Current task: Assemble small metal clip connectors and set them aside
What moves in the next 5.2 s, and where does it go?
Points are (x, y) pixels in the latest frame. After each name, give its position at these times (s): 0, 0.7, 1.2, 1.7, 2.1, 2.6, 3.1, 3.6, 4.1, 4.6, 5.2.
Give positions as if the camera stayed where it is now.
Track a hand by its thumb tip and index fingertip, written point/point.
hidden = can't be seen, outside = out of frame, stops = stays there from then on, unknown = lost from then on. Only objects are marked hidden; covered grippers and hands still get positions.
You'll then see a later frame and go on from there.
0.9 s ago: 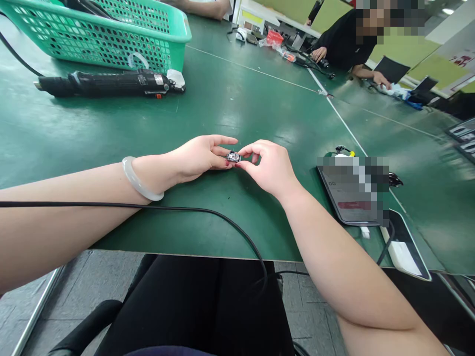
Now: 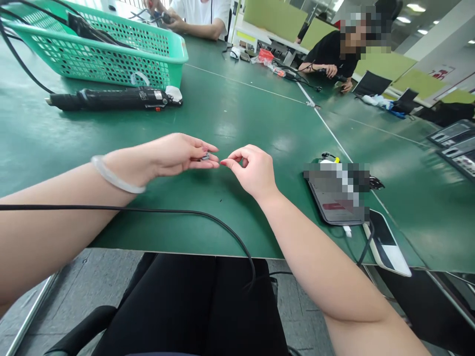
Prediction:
small gray connector body: hidden hidden hidden hidden hidden hidden (211, 144) (214, 145) (225, 153) stops
slotted metal clip: hidden hidden hidden hidden (202, 160) (210, 163) (217, 166) (224, 169) stops
tiny metal contact piece: hidden hidden hidden hidden (199, 167) (233, 176) stops
right hand: (223, 158)/(228, 164) (232, 154)/(234, 156) (235, 154)/(233, 159) (235, 156)/(232, 161) (236, 157)/(232, 161) (220, 169)/(217, 163) (210, 166)/(202, 167) (225, 153)/(217, 154) (227, 148)/(230, 152) (221, 150)/(226, 156) (226, 148)/(225, 153)

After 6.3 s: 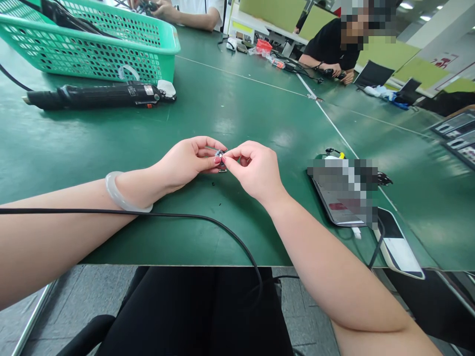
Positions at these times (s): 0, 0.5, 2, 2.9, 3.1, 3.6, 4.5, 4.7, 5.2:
small gray connector body: (220, 157) (214, 146) (220, 153) (216, 151) (216, 151) (217, 155) (221, 161) stops
tiny metal contact piece: (228, 167) (224, 153) (224, 149) hidden hidden hidden hidden hidden hidden
left hand: (228, 160)/(224, 152) (212, 148)/(215, 138) (217, 155)/(226, 149) (214, 150)/(215, 145) (215, 150)/(214, 146) (218, 156)/(213, 150) (223, 167)/(227, 155) (225, 163)/(227, 156) (224, 163)/(225, 157)
right hand: (226, 157)/(223, 162) (228, 155)/(222, 156) (232, 145)/(226, 152) (234, 160)/(225, 162) (236, 165)/(224, 166) (239, 166)/(236, 171) (229, 158)/(227, 166) stops

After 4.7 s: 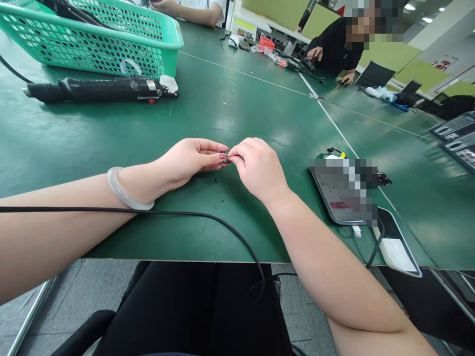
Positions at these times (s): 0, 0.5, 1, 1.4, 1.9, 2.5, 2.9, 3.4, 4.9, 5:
left hand: (229, 159)/(230, 153) (227, 160)/(228, 154) (223, 155)/(227, 152) (219, 155)/(224, 150) (222, 154)/(224, 150) stops
right hand: (232, 155)/(229, 163) (229, 156)/(226, 164) (234, 154)/(226, 159) (219, 177)/(216, 179) (229, 161)/(226, 162) (232, 155)/(225, 158) (233, 154)/(228, 161) (234, 154)/(226, 158) (230, 159)/(224, 157) (230, 159)/(224, 156)

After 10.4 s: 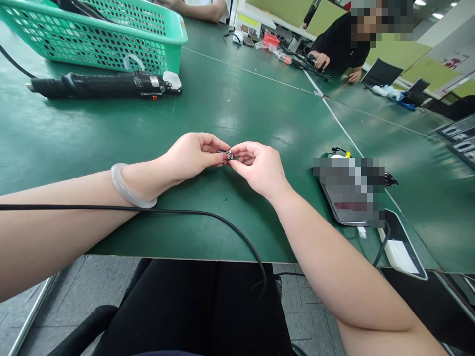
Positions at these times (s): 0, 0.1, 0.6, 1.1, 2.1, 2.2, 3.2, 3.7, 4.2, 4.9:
small gray connector body: (229, 155) (229, 156) (227, 159) (228, 158) (222, 164) stops
left hand: (234, 158)/(231, 153) (234, 158)/(231, 153) (228, 158)/(226, 159) (226, 157)/(227, 158) (219, 161)/(217, 164) (219, 162)/(218, 164) (223, 167)/(220, 166) (223, 164)/(225, 163) (221, 164)/(225, 158) (222, 170)/(227, 157)
right hand: (230, 161)/(228, 155) (229, 161)/(228, 155) (227, 164)/(226, 159) (229, 161)/(227, 158) (227, 165)/(223, 166) (228, 165)/(225, 166) stops

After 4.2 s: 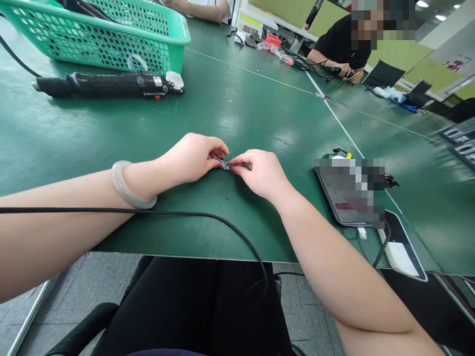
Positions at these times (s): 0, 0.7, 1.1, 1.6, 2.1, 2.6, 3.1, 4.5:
right hand: (235, 168)/(227, 166) (234, 169)/(229, 165) (236, 168)/(234, 173) (239, 171)/(235, 171) (239, 165)/(235, 171) (232, 162)/(230, 167) (233, 162)/(229, 168) (240, 158)/(237, 163)

